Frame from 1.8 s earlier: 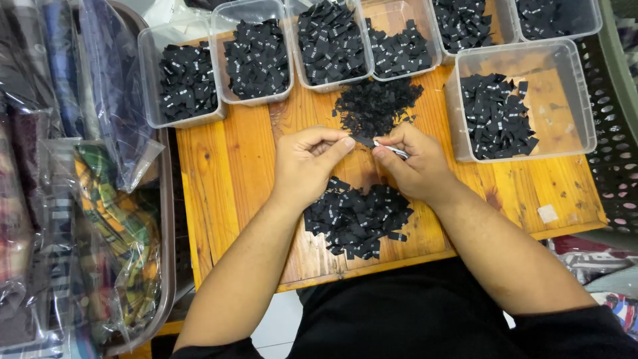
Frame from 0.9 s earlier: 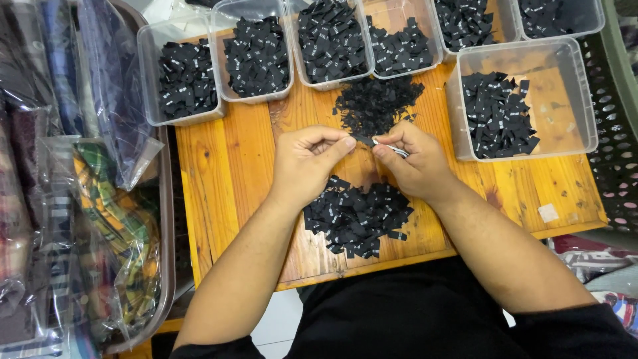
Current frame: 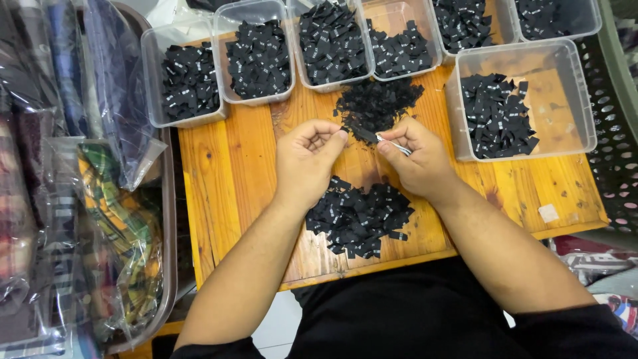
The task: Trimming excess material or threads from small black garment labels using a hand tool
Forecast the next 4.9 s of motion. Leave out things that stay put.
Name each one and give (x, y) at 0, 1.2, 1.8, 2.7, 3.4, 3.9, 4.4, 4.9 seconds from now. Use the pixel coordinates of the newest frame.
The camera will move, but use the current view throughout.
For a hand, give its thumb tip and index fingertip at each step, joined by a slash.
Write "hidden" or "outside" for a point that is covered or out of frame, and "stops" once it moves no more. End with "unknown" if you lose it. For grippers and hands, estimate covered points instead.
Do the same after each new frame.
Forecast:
right hand: (383, 143)/(383, 136) (381, 143)/(380, 140) (382, 143)/(382, 139) (387, 138)/(384, 136) (396, 133)/(391, 126) (394, 134)/(391, 125) (386, 139)/(382, 128) (381, 142)/(378, 133)

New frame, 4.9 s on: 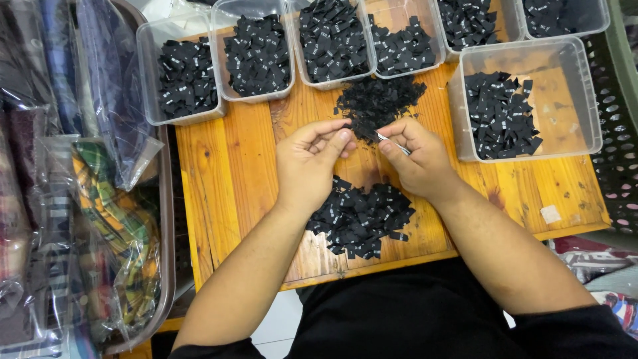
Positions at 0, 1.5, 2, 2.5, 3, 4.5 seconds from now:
left hand: (346, 131)/(346, 120) (354, 136)/(354, 129) (354, 138)/(355, 131) (353, 139)/(354, 132) (354, 138)/(355, 131) (342, 132)/(335, 122)

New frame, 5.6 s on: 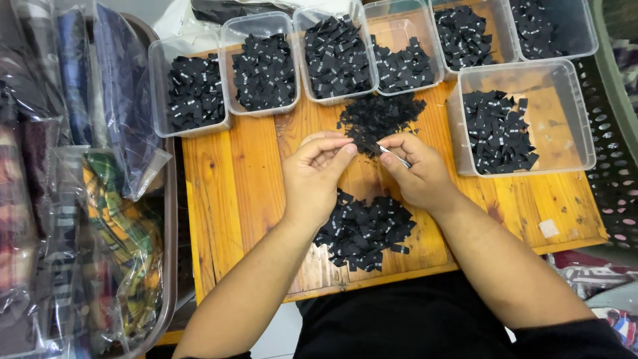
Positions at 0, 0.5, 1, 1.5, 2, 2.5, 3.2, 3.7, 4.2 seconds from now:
left hand: (352, 147)/(346, 138) (355, 150)/(347, 143) (355, 150)/(354, 141) (359, 155)/(358, 146) (358, 155)/(358, 148) (359, 155)/(359, 149) (358, 156)/(358, 148) (357, 157)/(358, 151) (350, 147)/(355, 143)
right hand: (383, 150)/(376, 141) (385, 151)/(377, 142) (391, 155)/(383, 147) (383, 159)/(376, 154) (382, 160)/(377, 156) (381, 160)/(378, 158) (378, 163)/(378, 159) (377, 163)/(377, 162) (391, 149)/(385, 142)

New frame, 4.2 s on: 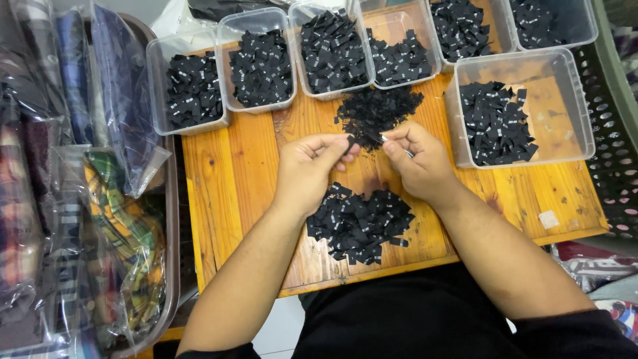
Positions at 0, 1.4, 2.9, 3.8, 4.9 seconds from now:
thread snips: (387, 141) (383, 134) (403, 120) (409, 118) (397, 127)
pile of black garment labels: (359, 223) (359, 223) (356, 222) (353, 205) (362, 208)
left hand: (347, 141)/(352, 136) (370, 126)/(362, 108) (401, 272)/(420, 228) (405, 261)/(402, 238) (297, 198)/(297, 189)
right hand: (389, 142)/(382, 135) (378, 139)/(382, 129) (408, 125)/(400, 113) (415, 122)/(407, 111) (398, 132)/(394, 118)

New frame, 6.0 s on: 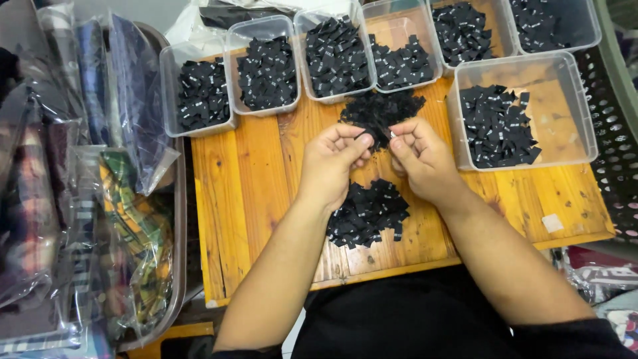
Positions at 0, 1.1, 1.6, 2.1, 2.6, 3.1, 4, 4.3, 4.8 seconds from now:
small black garment label: (365, 134) (367, 137) (367, 136) (376, 138) (379, 142) (375, 138) (369, 136) stops
left hand: (370, 140)/(365, 131) (363, 139)/(367, 134) (364, 139)/(367, 134) (371, 140)/(371, 132) (372, 147)/(379, 134) (375, 143)/(370, 136) stops
right hand: (397, 140)/(390, 130) (387, 152)/(385, 144) (387, 151)/(386, 145) (397, 140)/(389, 134) (388, 144)/(388, 134) (382, 146)/(382, 145) (394, 149)/(390, 138) (392, 151)/(388, 142) (388, 151)/(386, 144)

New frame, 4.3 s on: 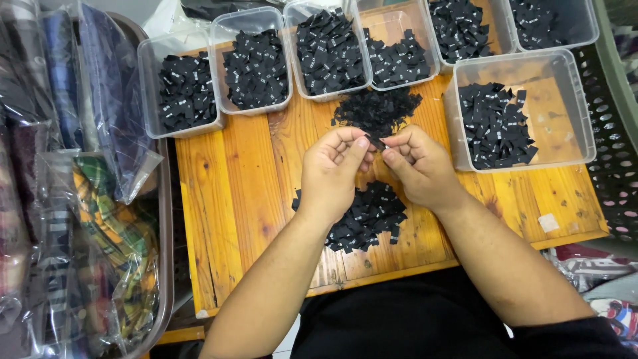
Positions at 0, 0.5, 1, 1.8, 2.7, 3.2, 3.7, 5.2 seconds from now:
thread snips: (388, 149) (386, 149) (386, 149) (397, 132) (384, 136) (389, 138) (390, 139) (369, 158)
small black garment label: hidden hidden hidden hidden hidden hidden (314, 194) (342, 148)
left hand: (363, 139)/(368, 136) (360, 139)/(365, 138) (359, 139)/(365, 137) (361, 142)/(365, 126) (489, 138)/(496, 130) (299, 187)/(302, 182) (308, 193)/(310, 191) (338, 152)/(340, 147)
right hand: (390, 151)/(386, 143) (387, 152)/(384, 144) (385, 150)/(383, 143) (402, 132)/(391, 120) (401, 131)/(404, 114) (379, 144)/(391, 135) (382, 144)/(392, 136) (366, 164)/(365, 154)

